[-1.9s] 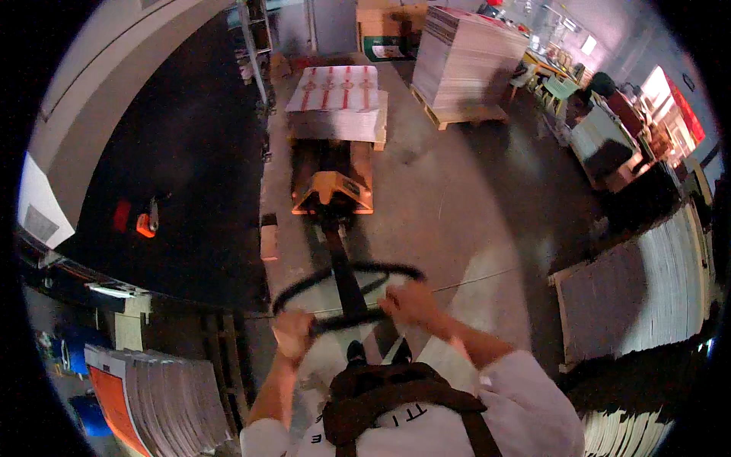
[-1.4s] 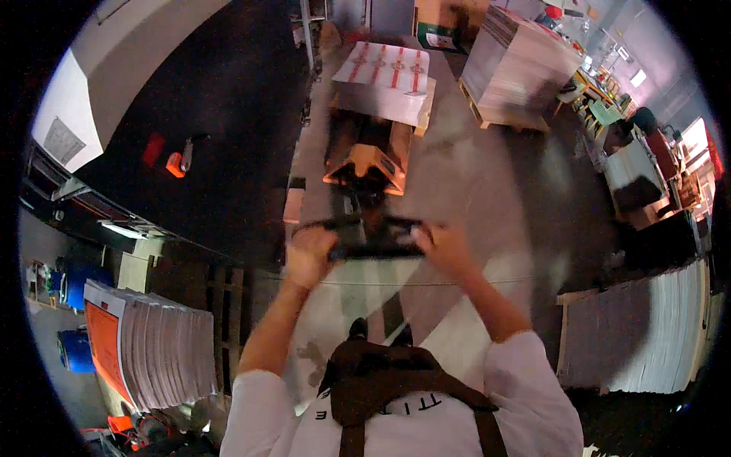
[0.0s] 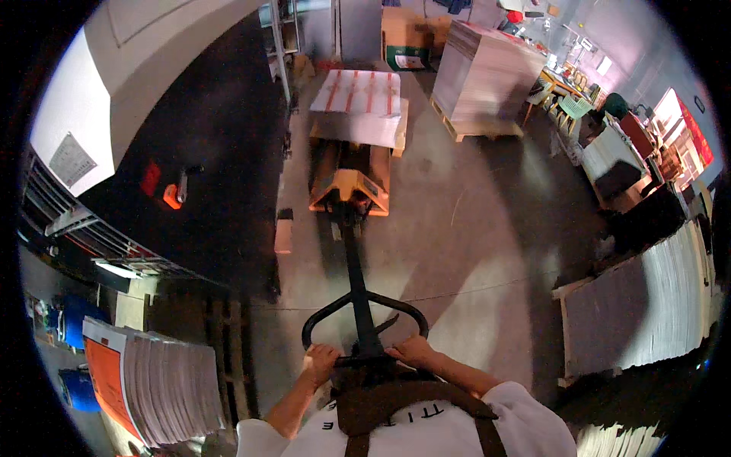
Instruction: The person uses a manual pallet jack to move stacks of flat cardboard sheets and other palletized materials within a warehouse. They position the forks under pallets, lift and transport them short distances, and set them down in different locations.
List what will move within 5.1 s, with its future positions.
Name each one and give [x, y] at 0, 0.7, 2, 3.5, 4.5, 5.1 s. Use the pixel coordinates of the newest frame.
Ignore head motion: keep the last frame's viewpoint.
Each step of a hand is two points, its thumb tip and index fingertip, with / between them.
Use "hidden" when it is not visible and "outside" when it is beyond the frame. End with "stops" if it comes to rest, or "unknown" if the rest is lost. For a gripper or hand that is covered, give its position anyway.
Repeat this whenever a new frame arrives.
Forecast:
orange manual pallet jack: [349, 194] [361, 200] [370, 99] [351, 147] [367, 159] [383, 142]
pallet of white sheets with red stripes: [360, 105] [360, 105] [373, 72] [361, 97] [356, 106] [368, 98]
left hand: [333, 356]/[334, 351] [311, 324]/[316, 315] [298, 100]/[295, 99] [337, 106]/[334, 100] [382, 116]/[378, 110] [388, 106]/[385, 100]
right hand: [388, 346]/[398, 344] [385, 321]/[396, 313] [373, 94]/[386, 89] [386, 126]/[397, 131] [424, 132]/[428, 136] [430, 122]/[436, 124]

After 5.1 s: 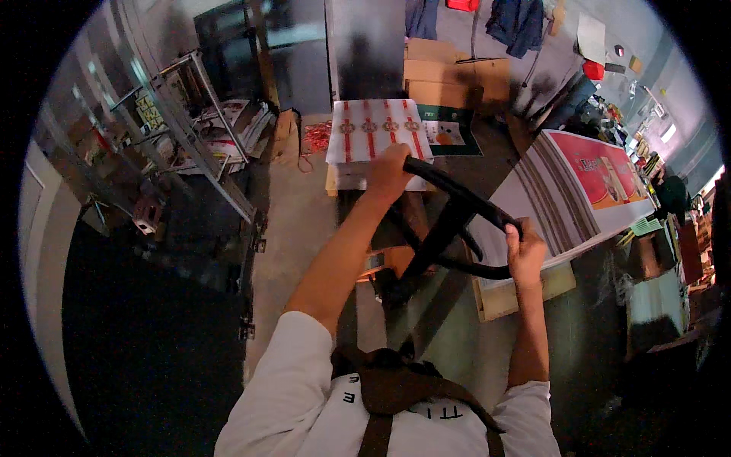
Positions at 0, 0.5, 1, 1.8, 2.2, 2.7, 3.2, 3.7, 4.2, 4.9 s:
orange manual pallet jack: [394, 260] [423, 242] [439, 238] [459, 210] [458, 211] [462, 225] [451, 230] [428, 226] [437, 235] [440, 359]
pallet of white sheets with red stripes: [378, 139] [414, 128] [429, 128] [385, 135] stops
left hand: [412, 169]/[407, 156] [404, 160]/[402, 148] [404, 155]/[399, 142] [459, 167]/[434, 150] [450, 170]/[431, 153] [456, 169]/[431, 152] [467, 150]/[437, 143] [489, 164]/[461, 146] [504, 185]/[474, 165] [524, 395]/[511, 389]
right hand: [506, 224]/[515, 226] [507, 203]/[516, 203] [504, 184]/[514, 187] [471, 215]/[478, 191] [482, 183]/[471, 200] [493, 166]/[493, 178] [503, 152]/[504, 162] [520, 162]/[524, 173] [532, 185]/[533, 190] [557, 366]/[551, 350]

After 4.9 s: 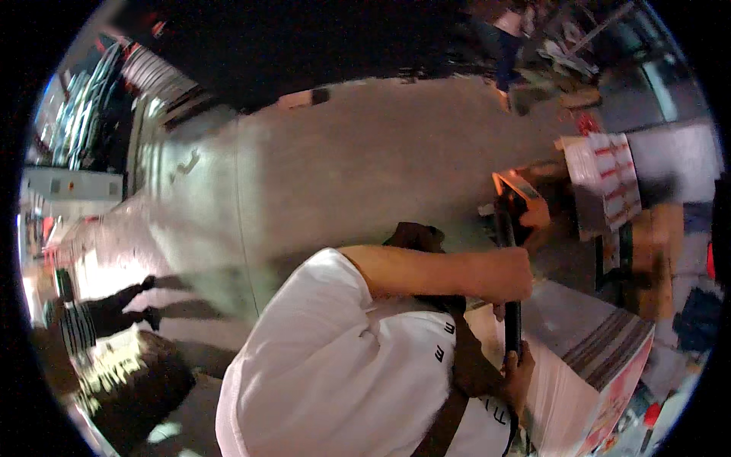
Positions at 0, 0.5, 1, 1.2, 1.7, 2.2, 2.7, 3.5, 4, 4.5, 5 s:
orange manual pallet jack: [521, 206] [517, 256] [477, 384] [442, 411] outside outside outside outside [99, 430] [75, 395] hidden
left hand: [495, 311]/[503, 290] [414, 343]/[427, 324] [310, 367]/[322, 364] [266, 374]/[275, 370] outside unknown
right hand: [508, 350]/[513, 344] [428, 378]/[447, 367] [334, 413]/[358, 407] [299, 424]/[324, 417] [265, 446]/[284, 443] outside outside outside [111, 434]/[123, 437] [84, 403]/[93, 410] unknown

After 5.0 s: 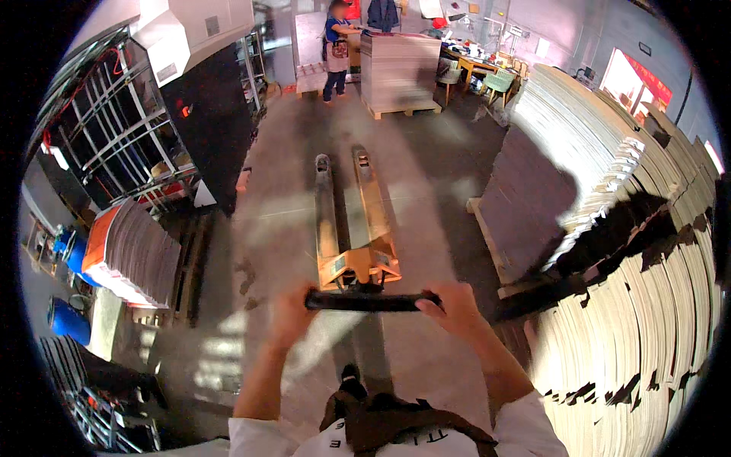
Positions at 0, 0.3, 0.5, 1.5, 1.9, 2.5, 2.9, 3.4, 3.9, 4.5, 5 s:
orange manual pallet jack: [359, 265] [378, 316] [378, 346] [425, 394] [355, 401] [222, 346] [216, 305] [185, 245] [214, 197] [240, 147] [273, 124]
left hand: [318, 304]/[313, 289] [303, 302]/[294, 287] [308, 315]/[297, 305] outside outside [208, 411]/[189, 394] [125, 325]/[119, 318] [139, 223]/[137, 219] [177, 161]/[173, 161] [238, 120]/[235, 118] [295, 99]/[291, 99]
right hand: [418, 304]/[426, 296] [409, 306]/[421, 296] [419, 314]/[436, 307] [442, 381]/[434, 359] [364, 342]/[360, 334] [221, 302]/[233, 296] [149, 269]/[167, 265] [164, 206]/[176, 209] [188, 160]/[199, 162] [231, 130]/[241, 131] [279, 110]/[284, 113]

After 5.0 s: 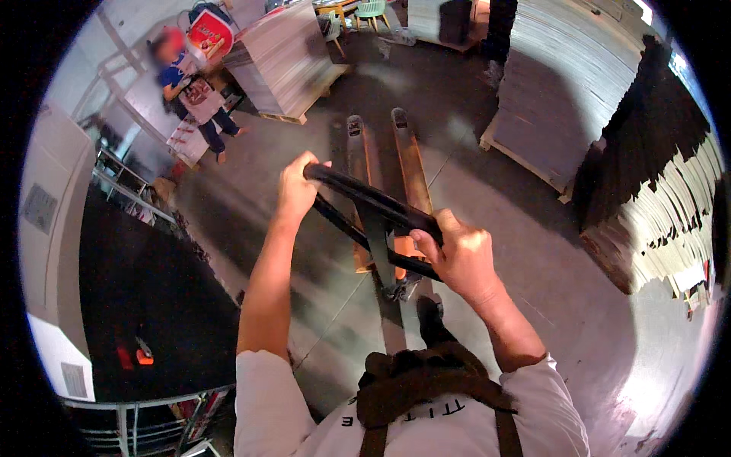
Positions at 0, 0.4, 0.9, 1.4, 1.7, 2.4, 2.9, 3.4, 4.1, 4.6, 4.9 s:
orange manual pallet jack: [394, 258] [438, 178] [442, 121] [475, 84] [487, 68] [482, 51] [488, 39] [482, 37] [492, 26] [498, 35] [498, 42]
left hand: [332, 163]/[317, 168] [393, 106]/[382, 105] [454, 72]/[451, 63] [470, 47]/[467, 42] [471, 38]/[465, 32] [473, 23]/[465, 18] [465, 21]/[459, 18] [466, 21]/[460, 15] [458, 24]/[457, 22] [464, 21]/[461, 18] [467, 17]/[462, 14]
right hand: [418, 231]/[443, 229] [468, 154]/[484, 152] [530, 92]/[534, 95] [536, 60]/[541, 65] [529, 42]/[533, 48] [519, 20]/[521, 31] [507, 13]/[509, 21] [513, 18]/[517, 27] [511, 20]/[513, 24] [512, 16]/[514, 22] [512, 13]/[511, 21]

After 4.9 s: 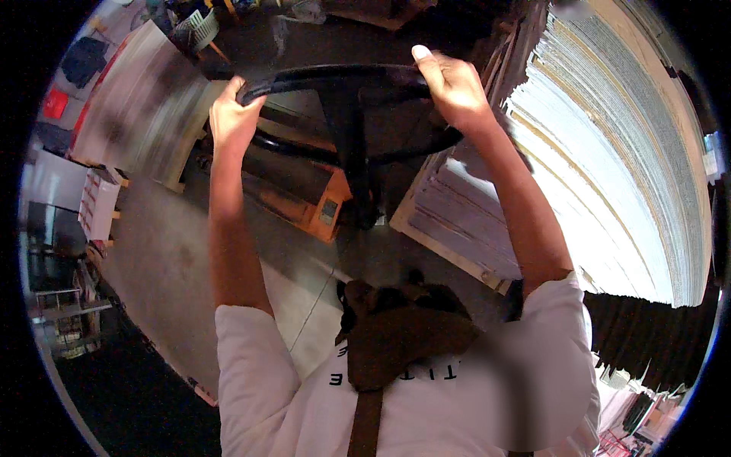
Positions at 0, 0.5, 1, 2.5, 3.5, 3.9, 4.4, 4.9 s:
orange manual pallet jack: [333, 203] [310, 188] [272, 182] [319, 195] [284, 94] [260, 97] [302, 101] [346, 218]
left hand: [261, 93]/[249, 86] [298, 95]/[278, 83] [359, 152]/[340, 127] [317, 123]/[295, 118] [319, 129]/[328, 121] [397, 15]/[411, 20] [418, 25]/[420, 38] [398, 1]/[396, 11]
right hand: [415, 51]/[417, 69] outside/[444, 18] outside/[453, 6] outside outside/[421, 2] [257, 115]/[372, 105] [286, 121]/[354, 100] [274, 95]/[336, 71]

